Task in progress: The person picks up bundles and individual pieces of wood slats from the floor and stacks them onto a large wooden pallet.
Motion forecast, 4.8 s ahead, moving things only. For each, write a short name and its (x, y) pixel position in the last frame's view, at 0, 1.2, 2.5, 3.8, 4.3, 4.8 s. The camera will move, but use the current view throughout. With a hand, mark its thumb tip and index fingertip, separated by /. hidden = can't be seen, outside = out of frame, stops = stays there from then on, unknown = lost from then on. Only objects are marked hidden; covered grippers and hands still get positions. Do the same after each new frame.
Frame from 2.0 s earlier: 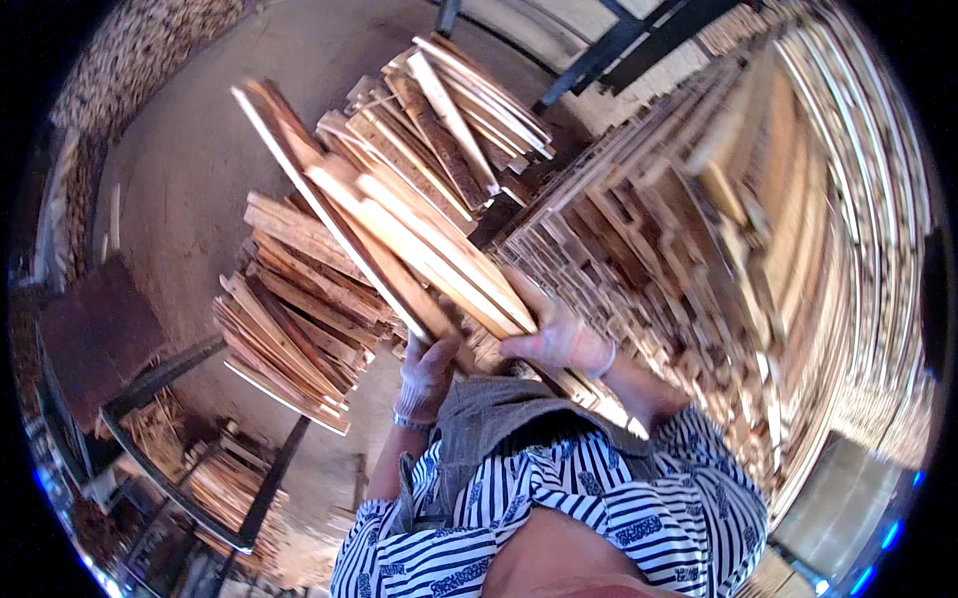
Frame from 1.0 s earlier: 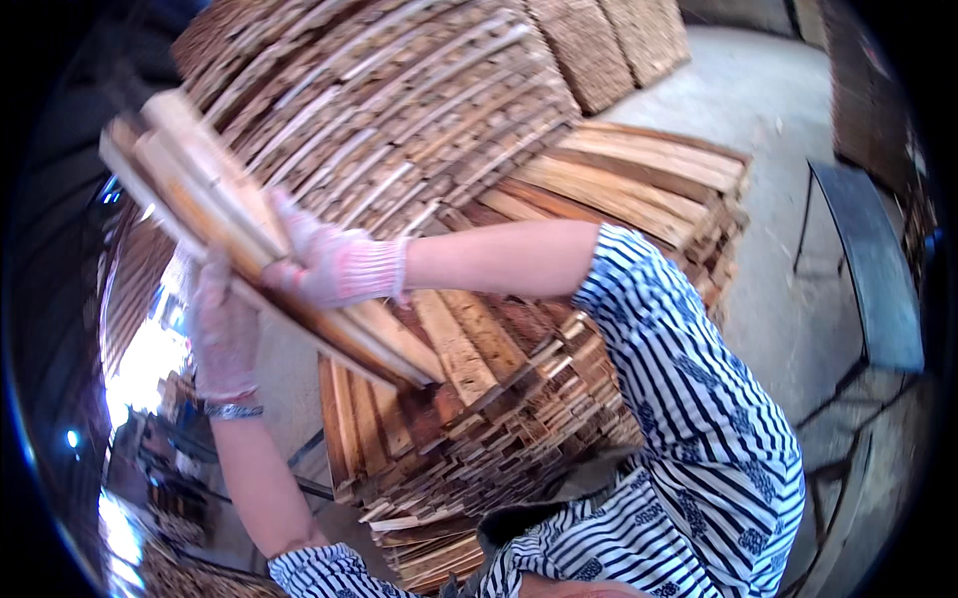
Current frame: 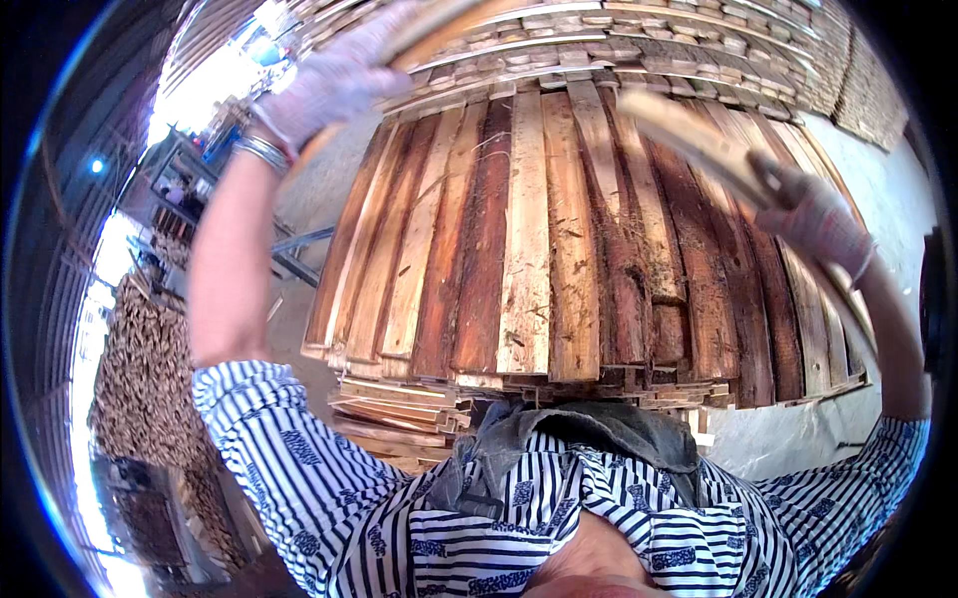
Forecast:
bundle of long wood slats: (392, 63) (479, 173) hidden (380, 216) (362, 16) (331, 41)
bundle of pale wood slats: (756, 187) (838, 208) hidden hidden (418, 22) outside
left hand: (416, 86)/(414, 2) (471, 206)/(482, 143) (432, 510)/(439, 504) (324, 413)/(331, 401) (144, 242)/(190, 188) (361, 12)/outside
right hand: (766, 215)/(753, 151) (840, 212)/(845, 192) (486, 151)/(462, 104) (405, 230)/(397, 189) outside (364, 90)/(404, 10)

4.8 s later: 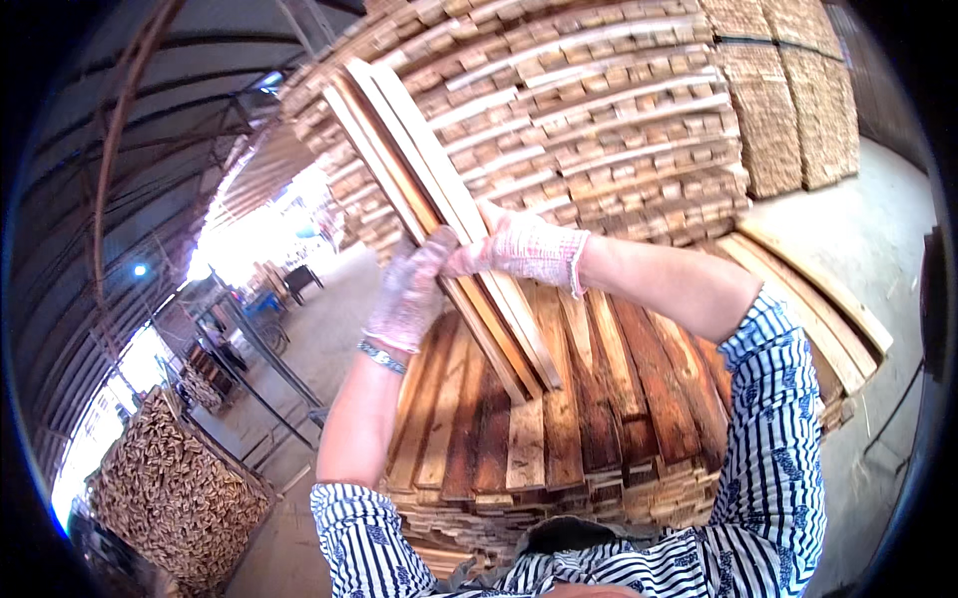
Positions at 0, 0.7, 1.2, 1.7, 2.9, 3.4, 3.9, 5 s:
bundle of long wood slats: (431, 247) (470, 269) (490, 305) (499, 299) (487, 304) stops
bundle of pale wood slats: (464, 224) (672, 267) (684, 309) (680, 253) stops
left hand: (442, 233)/(445, 217) (474, 282)/(470, 250) (509, 316)/(511, 286) (498, 317)/(496, 285) (538, 463)/(525, 450) outside outside outside
right hand: (451, 273)/(458, 231) (720, 291)/(690, 244) (741, 318)/(710, 278) (717, 265)/(687, 238) (414, 320)/(379, 303) outside outside/(562, 592) outside

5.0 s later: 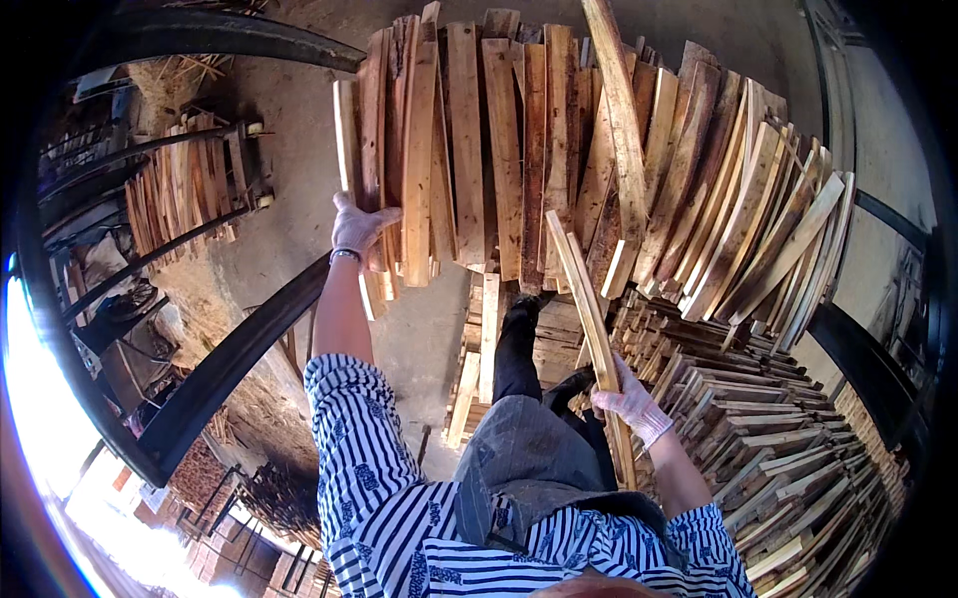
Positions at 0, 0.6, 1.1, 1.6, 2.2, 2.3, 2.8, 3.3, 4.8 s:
bundle of pale and reddish slats: (359, 194) (386, 203) (591, 360) hidden hidden hidden hidden outside outside
bundle of bark-faced slats: (596, 344) (616, 361) (655, 419) hidden hidden hidden outside outside outside
left hand: (402, 210)/(350, 197) (413, 226)/(397, 219) (525, 333)/(527, 318) unknown
right hand: (594, 396)/(601, 353) (607, 409)/(622, 364) (625, 452)/(669, 386) outside unknown

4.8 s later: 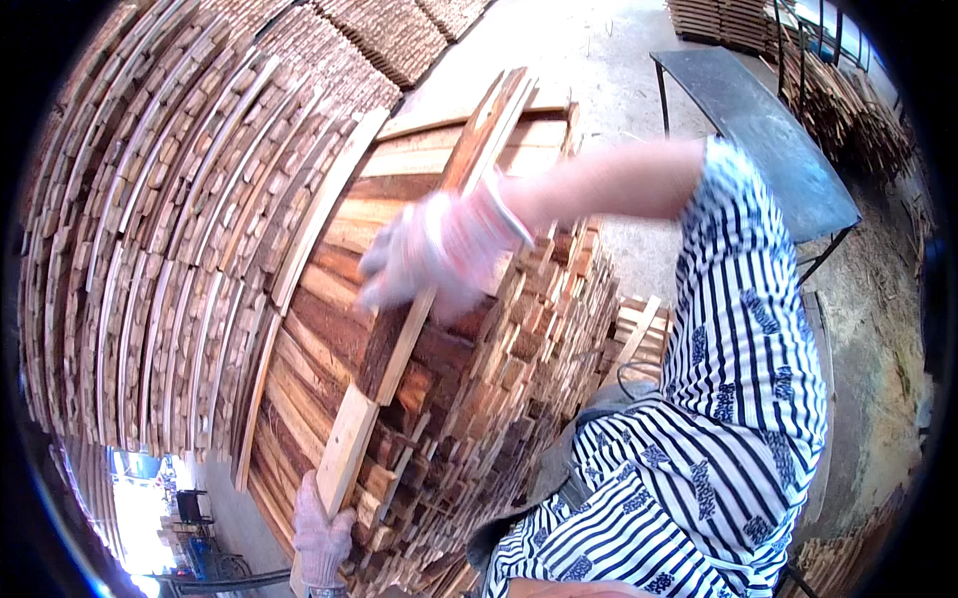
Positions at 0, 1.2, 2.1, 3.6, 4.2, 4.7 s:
bundle of pale and reddish slats: (329, 486) (339, 467) hidden hidden hidden hidden
narrow rounded wood slat: outside outside outside outside outside (624, 592)
left hand: (350, 513)/(307, 472) (357, 504)/(312, 469) (387, 552)/(355, 569) (723, 550)/(724, 545) (704, 567)/(707, 570) (681, 566)/(668, 575)
right hand: (435, 303)/(394, 296) (529, 78)/(547, 91) (530, 364)/(527, 359) (602, 474)/(601, 465) outside (637, 584)/(624, 581)

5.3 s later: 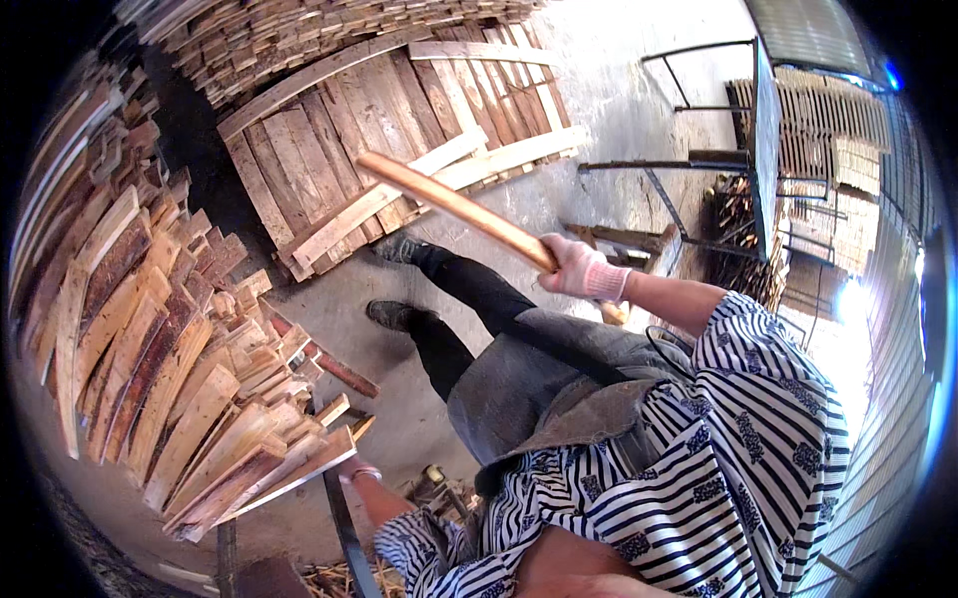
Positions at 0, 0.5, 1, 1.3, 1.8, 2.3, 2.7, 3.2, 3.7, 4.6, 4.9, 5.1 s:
narrow rounded wood slat: (486, 224) (482, 179) (544, 147) (537, 158) (479, 156) (450, 148) (400, 139) (325, 173) (286, 201) (256, 187) stops
flat pale wood slat: (341, 437) (392, 334) (376, 142) (362, 150) (362, 150) (362, 150) (365, 153) (308, 171) (278, 196) (254, 188) stops
long pale spacer slat: (389, 197) (389, 197) (389, 197) (389, 197) (370, 211) (381, 196) stops
left hand: (351, 457)/(325, 445) (373, 334)/(338, 333) (339, 64)/(296, 76) (350, 188)/(320, 168) (335, 233)/(331, 213) (371, 183)/(322, 172) (374, 148)/(374, 153) (329, 141)/(330, 154) (288, 179)/(266, 192) (272, 160)/(232, 180) (342, 272)/(303, 288) (254, 425)/(247, 465)
right hand: (542, 278)/(542, 245) (551, 214)/(545, 190) (568, 169)/(572, 157) (556, 187)/(566, 174) (507, 198)/(513, 178) (482, 187)/(489, 160) (419, 184)/(429, 160) (347, 215)/(356, 189) (446, 259)/(448, 241) (456, 268)/(454, 249) (445, 235)/(447, 238) (422, 264)/(429, 257)

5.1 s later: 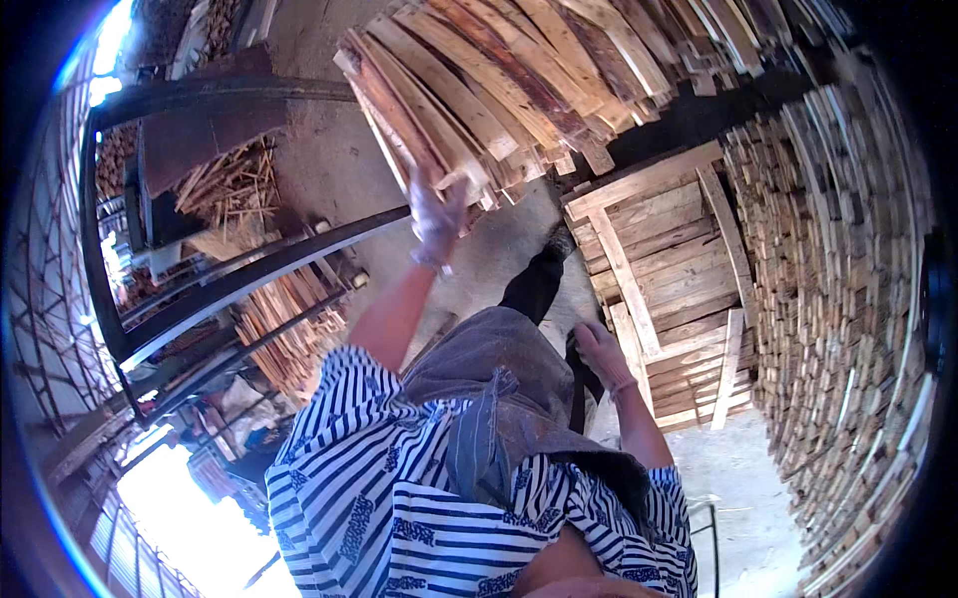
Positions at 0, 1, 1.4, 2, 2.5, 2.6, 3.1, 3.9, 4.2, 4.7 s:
flat pale wood slat: (644, 178) (644, 178) (644, 178) (644, 178) (644, 178) (644, 178) (644, 178) (624, 151) (630, 154) (621, 152)
dark reddish-brown plank: (407, 120) (428, 141) (486, 202) (623, 381) (640, 299) (632, 300) (657, 224) (643, 180) stops
pair of yellowish planks: hidden (464, 112) (526, 185) (647, 419) (648, 331) (642, 328) (685, 285) (654, 204) (661, 209) (655, 216)
left hand: (465, 175)/(424, 156) (481, 174)/(472, 169) (531, 228)/(506, 226) (646, 390)/(632, 366) (674, 287)/(653, 288) (664, 290)/(645, 280) (665, 241)/(666, 206) (629, 163)/(616, 147) (640, 166)/(620, 147) (626, 164)/(608, 156)
right hand: (577, 327)/(578, 328) (506, 197)/(533, 185) (556, 239)/(556, 225) (648, 402)/(637, 399) (675, 298)/(655, 296) (670, 299)/(653, 294) (666, 277)/(701, 299) (645, 201)/(659, 217) (651, 202)/(678, 224) (659, 214)/(674, 225)

